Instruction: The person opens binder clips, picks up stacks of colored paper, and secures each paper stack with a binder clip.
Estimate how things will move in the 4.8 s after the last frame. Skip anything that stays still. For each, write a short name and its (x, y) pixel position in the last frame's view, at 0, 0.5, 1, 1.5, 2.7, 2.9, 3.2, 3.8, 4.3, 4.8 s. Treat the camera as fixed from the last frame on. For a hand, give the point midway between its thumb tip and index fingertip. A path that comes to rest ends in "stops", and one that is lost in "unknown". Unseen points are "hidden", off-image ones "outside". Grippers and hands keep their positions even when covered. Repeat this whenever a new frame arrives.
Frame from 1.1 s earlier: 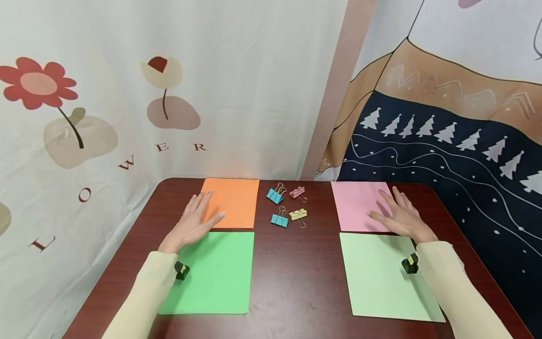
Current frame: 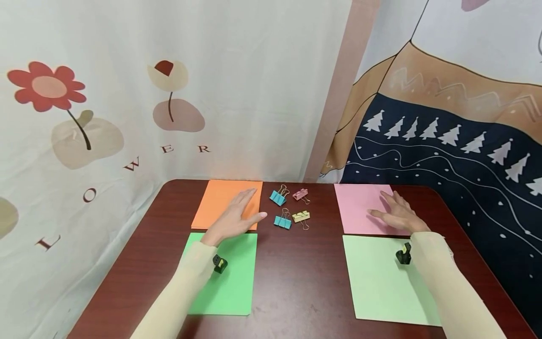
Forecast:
left hand: (253, 200) (274, 209) (282, 214) (282, 219) (276, 214) (277, 215) (276, 214) (273, 214) (273, 215) (268, 210)
right hand: (370, 203) (370, 206) (371, 207) (373, 205) (385, 210) (385, 211) (386, 209) (384, 211) (391, 207) (392, 200)

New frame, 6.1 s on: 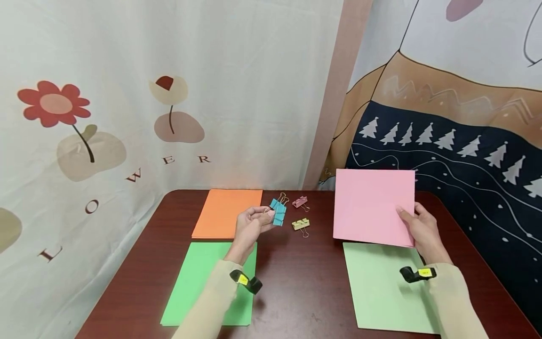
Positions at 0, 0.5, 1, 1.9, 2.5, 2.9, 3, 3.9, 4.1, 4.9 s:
blue binder clip: (279, 216) (281, 210) (285, 208) (289, 209) (291, 211) (292, 210) (292, 210) (299, 210) (304, 208) (326, 207)
pink paper stack: (374, 207) (360, 208) (346, 209) (335, 209) (331, 210) (329, 211) (329, 211) (336, 209) (340, 208) (360, 208)
left hand: (265, 211) (266, 206) (270, 204) (272, 207) (275, 209) (276, 208) (277, 208) (284, 207) (290, 206) (310, 202)
right hand: (391, 204) (379, 205) (364, 206) (352, 206) (349, 207) (347, 207) (347, 207) (354, 205) (361, 203) (378, 202)

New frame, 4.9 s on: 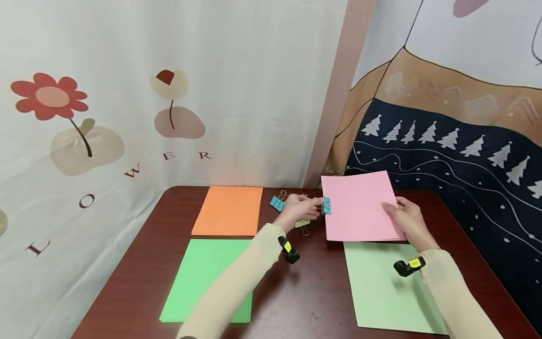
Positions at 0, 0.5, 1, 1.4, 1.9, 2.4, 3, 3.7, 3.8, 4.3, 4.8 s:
blue binder clip: (327, 205) (335, 209) (339, 210) stops
pink paper stack: (361, 207) (367, 210) (371, 212) stops
left hand: (311, 201) (320, 203) (326, 205) (327, 206) (327, 206) (328, 208) (315, 198) (302, 210) (301, 214) (302, 223) (298, 227)
right hand: (379, 201) (387, 204) (392, 205) (391, 209) (391, 212) (392, 209) (391, 204) (400, 221) (401, 226) (409, 251) (409, 267)

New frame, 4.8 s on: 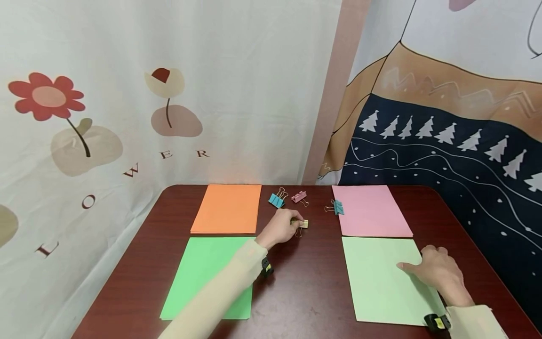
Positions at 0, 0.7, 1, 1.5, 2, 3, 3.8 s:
left hand: (296, 223) (287, 226) (288, 218) (283, 225) (284, 221) stops

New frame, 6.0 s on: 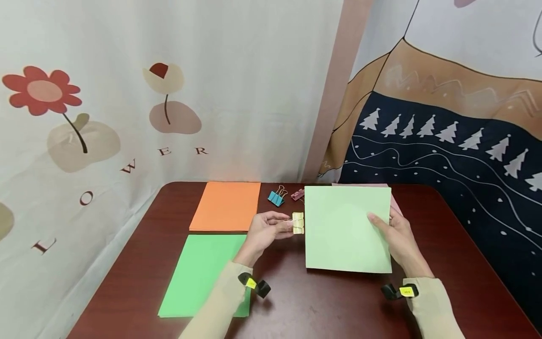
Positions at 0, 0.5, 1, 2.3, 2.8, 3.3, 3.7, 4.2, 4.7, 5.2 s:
yellow binder clip: (298, 223) (298, 223) (300, 226) (323, 239) (338, 249) (348, 260) (352, 267) (353, 270) (355, 272) (346, 270)
pale green paper stack: (348, 229) (345, 229) (340, 231) (365, 245) (381, 256) (392, 268) (395, 275) (395, 278) stops
left hand: (284, 221) (284, 222) (287, 224) (311, 237) (325, 246) (337, 259) (339, 267) (339, 267) (338, 266) (335, 255)
right hand: (362, 210) (358, 210) (354, 211) (381, 225) (394, 233) (405, 245) (407, 255) (410, 262) (413, 257) (410, 243)

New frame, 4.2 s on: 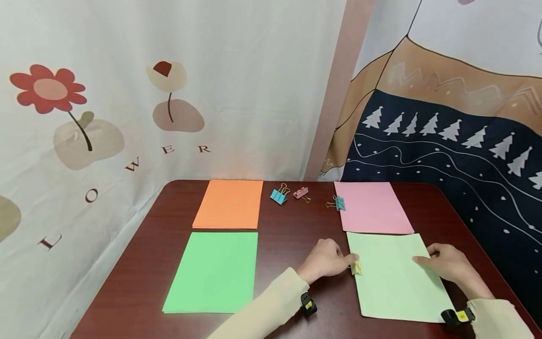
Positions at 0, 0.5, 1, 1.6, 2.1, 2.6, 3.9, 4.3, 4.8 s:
left hand: (341, 265) (340, 264) (337, 253) (304, 226) (262, 217) (232, 225) (201, 252) (200, 251) (195, 249)
right hand: (413, 260) (415, 255) (413, 241) (385, 217) (360, 202) (332, 201) (298, 195) stops

